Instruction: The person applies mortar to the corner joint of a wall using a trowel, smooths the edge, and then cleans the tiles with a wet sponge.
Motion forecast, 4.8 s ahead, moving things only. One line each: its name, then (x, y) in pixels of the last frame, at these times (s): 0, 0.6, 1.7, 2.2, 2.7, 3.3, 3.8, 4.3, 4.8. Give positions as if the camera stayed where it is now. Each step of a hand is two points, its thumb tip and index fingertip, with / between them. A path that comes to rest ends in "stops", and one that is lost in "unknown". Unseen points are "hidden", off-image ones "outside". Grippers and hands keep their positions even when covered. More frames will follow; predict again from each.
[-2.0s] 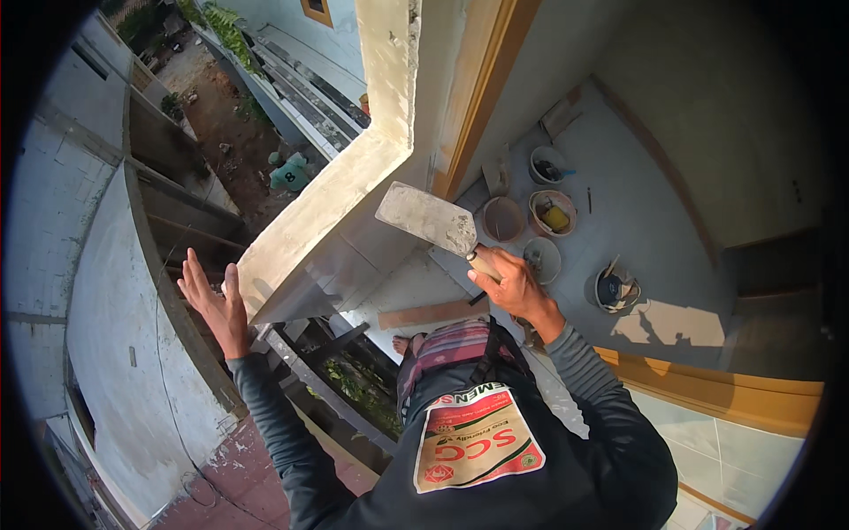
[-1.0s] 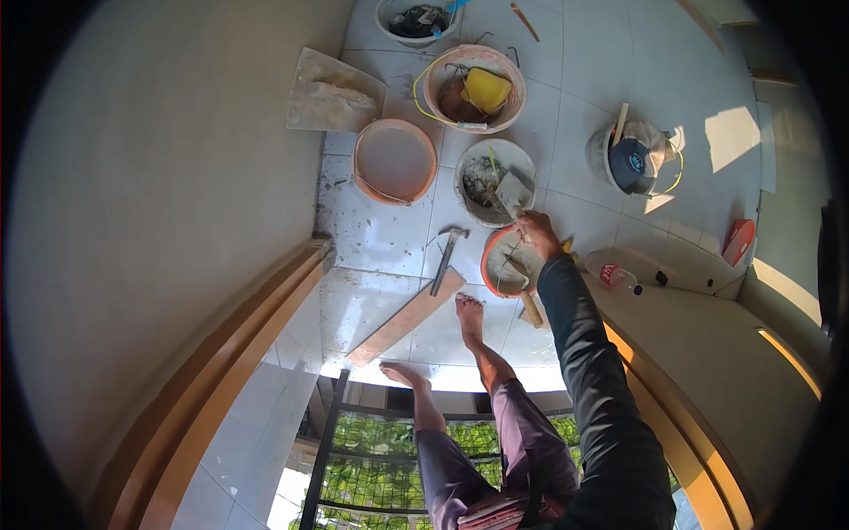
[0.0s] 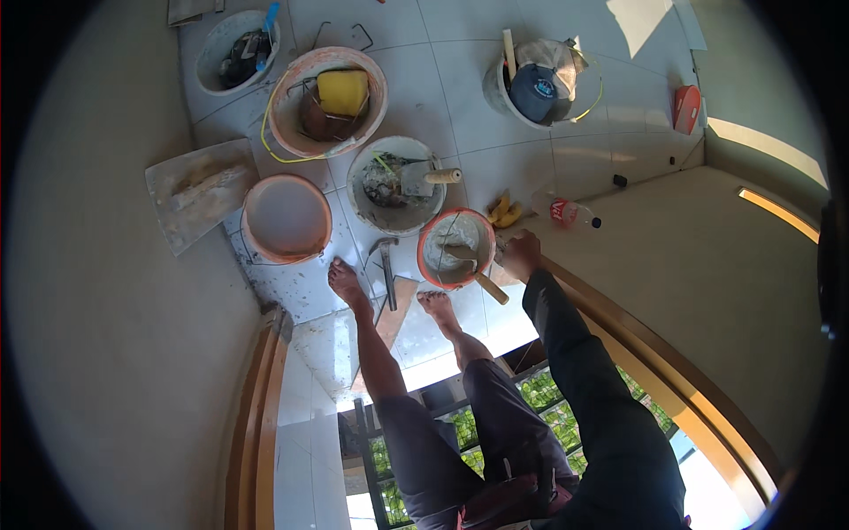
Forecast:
yellow sponge: (509, 216) (522, 218) (321, 226) (328, 211) (309, 224) hidden hidden hidden hidden
orange-yellow sponge piece: (499, 208) (512, 213) (288, 229) (288, 226) (288, 226) hidden hidden hidden hidden
left hand: (344, 261)/(348, 266) (348, 259)/(351, 258) (356, 262)/(356, 262) (362, 258)/(365, 262) outside outside outside outside outside
right hand: (510, 241)/(514, 236) (511, 214)/(521, 211) (325, 231)/(316, 215) (320, 214)/(324, 205) (283, 234)/(281, 207) unknown

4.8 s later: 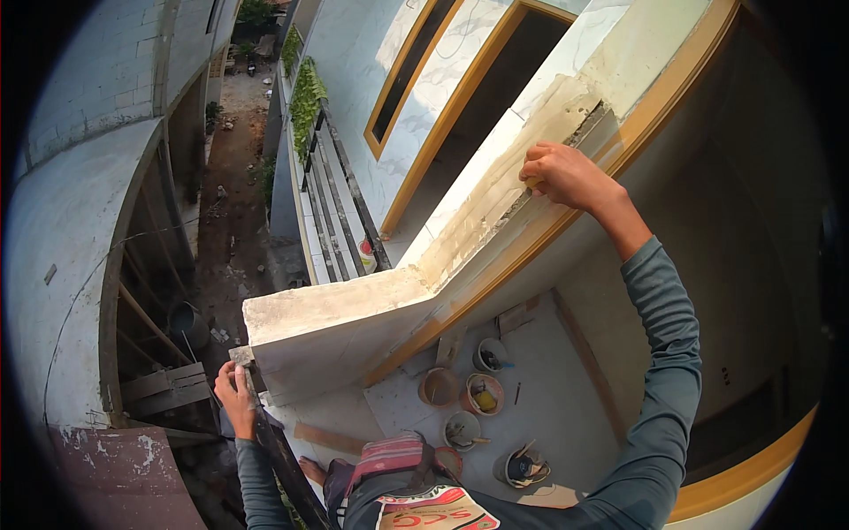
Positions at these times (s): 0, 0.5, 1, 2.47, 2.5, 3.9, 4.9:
yellow sponge: (533, 182) (491, 206) (451, 232) (311, 296) (294, 299) (309, 278) (278, 299)
left hand: (239, 369)/(233, 363) (231, 396)/(226, 391) (232, 410)/(227, 405) (210, 391)/(213, 384) (210, 377)/(213, 369) (203, 325)/(228, 305) (197, 317)/(217, 299)
right hand: (539, 185)/(532, 173) (504, 221)/(495, 217) (461, 241)/(456, 239) (310, 313)/(314, 291) (289, 318)/(293, 294) (308, 284)/(313, 270) (280, 306)/(282, 291)

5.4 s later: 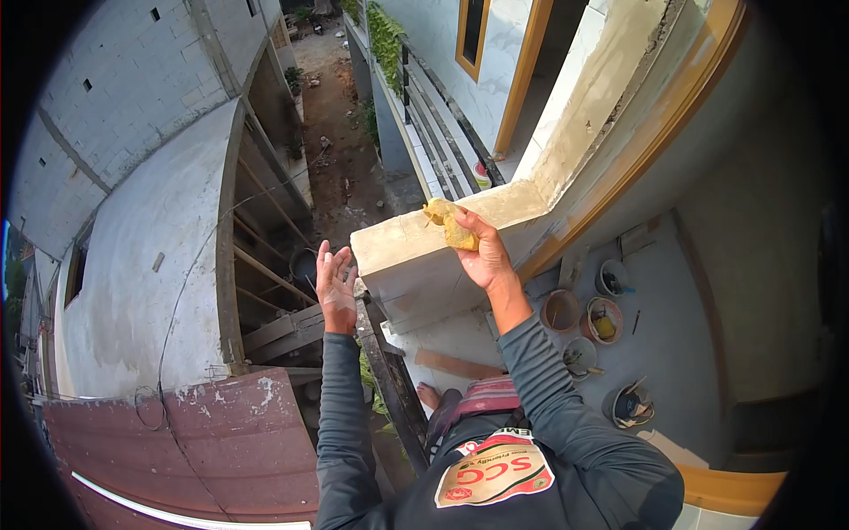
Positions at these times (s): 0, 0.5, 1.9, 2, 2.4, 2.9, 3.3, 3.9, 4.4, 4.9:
yellow sponge: (452, 224) (413, 249) (489, 244) (502, 225) (516, 215) (586, 154) (555, 188) (608, 127) (607, 137) (590, 169)
left hand: (325, 256)/(326, 240) (329, 258)/(340, 239) (338, 257)/(318, 243) (320, 257)/(307, 245) (425, 264)/(413, 235) (384, 259)/(363, 233) (411, 231)/(392, 208) stops
right hand: (461, 213)/(456, 206) (407, 250)/(417, 246) (500, 237)/(493, 238) (513, 221)/(506, 221) (527, 210)/(520, 209) (585, 156)/(589, 148) (555, 184)/(563, 177) (609, 127)/(616, 116) (615, 135)/(618, 117) (593, 177)/(599, 163)

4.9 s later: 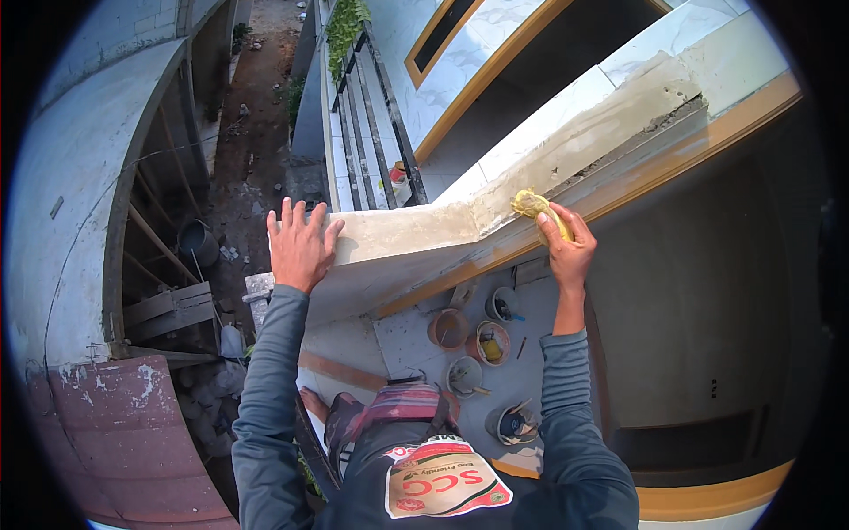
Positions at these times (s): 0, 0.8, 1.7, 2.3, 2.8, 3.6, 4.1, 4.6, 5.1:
yellow sponge: (539, 209) (495, 241) (449, 210) (457, 231) (365, 334) (431, 337) (419, 331) (423, 335) (478, 320)
left hand: (336, 226)/(319, 208) (332, 223)/(316, 205) (328, 223)/(313, 207) (319, 212)/(313, 184) (402, 233)/(399, 202) (356, 339)/(336, 330) (315, 384)/(298, 386) (332, 378)/(314, 379) (380, 219)/(364, 203)
right hand: (540, 218)/(549, 207) (497, 239)/(502, 230) (438, 213)/(445, 218) (467, 231)/(465, 235) (372, 334)/(369, 323) (427, 340)/(436, 339) (418, 333)/(418, 331) (428, 330)/(429, 335) (487, 313)/(482, 312)

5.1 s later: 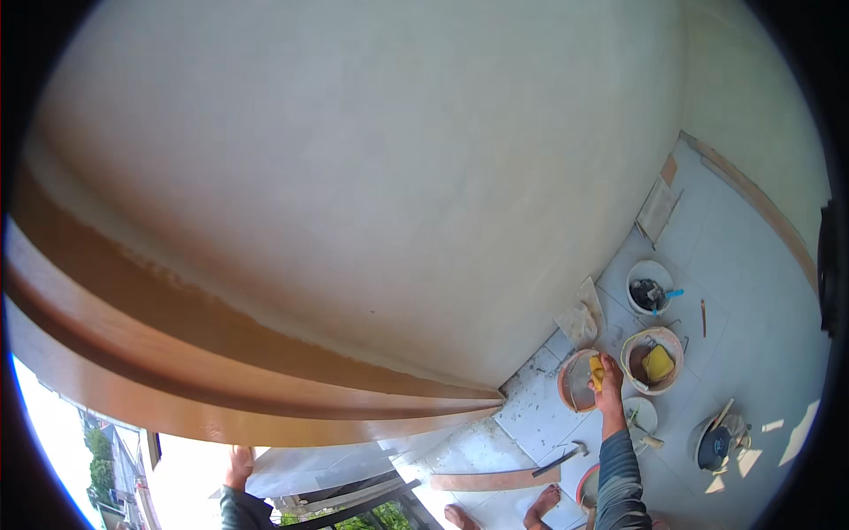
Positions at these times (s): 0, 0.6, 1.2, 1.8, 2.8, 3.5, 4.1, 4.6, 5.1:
yellow sponge: (597, 372) hidden hidden hidden (190, 314) (175, 341) (286, 406) (198, 386) (167, 356)
left hand: (268, 423)/(262, 407) (297, 395)/(294, 398) (305, 394)/(305, 394) (306, 395)/(305, 394) (297, 395)/(292, 384) (240, 452)/(230, 438) (239, 451)/(234, 439) stops

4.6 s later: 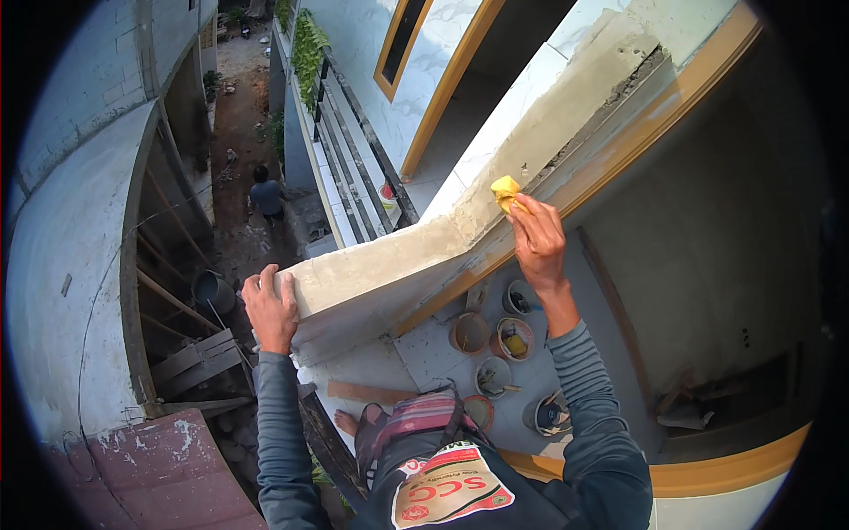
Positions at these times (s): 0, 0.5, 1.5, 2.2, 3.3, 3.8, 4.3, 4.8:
yellow sponge: (507, 193) (520, 172) (498, 172) (452, 193) (284, 277) (445, 225) (417, 340) (464, 373)
left hand: (286, 277)/(273, 267) (285, 278)/(272, 268) (292, 275)/(279, 264) (290, 274)/(278, 263) (186, 340)/(194, 318) (210, 351)/(208, 336) (395, 279)/(380, 240) (418, 245)/(394, 214)
right hand: (514, 217)/(514, 206) (516, 206)/(515, 192) (511, 199)/(507, 179) (458, 219)/(453, 209) (300, 296)/(291, 279) (443, 248)/(446, 237) (430, 354)/(425, 347) (466, 371)/(464, 372)

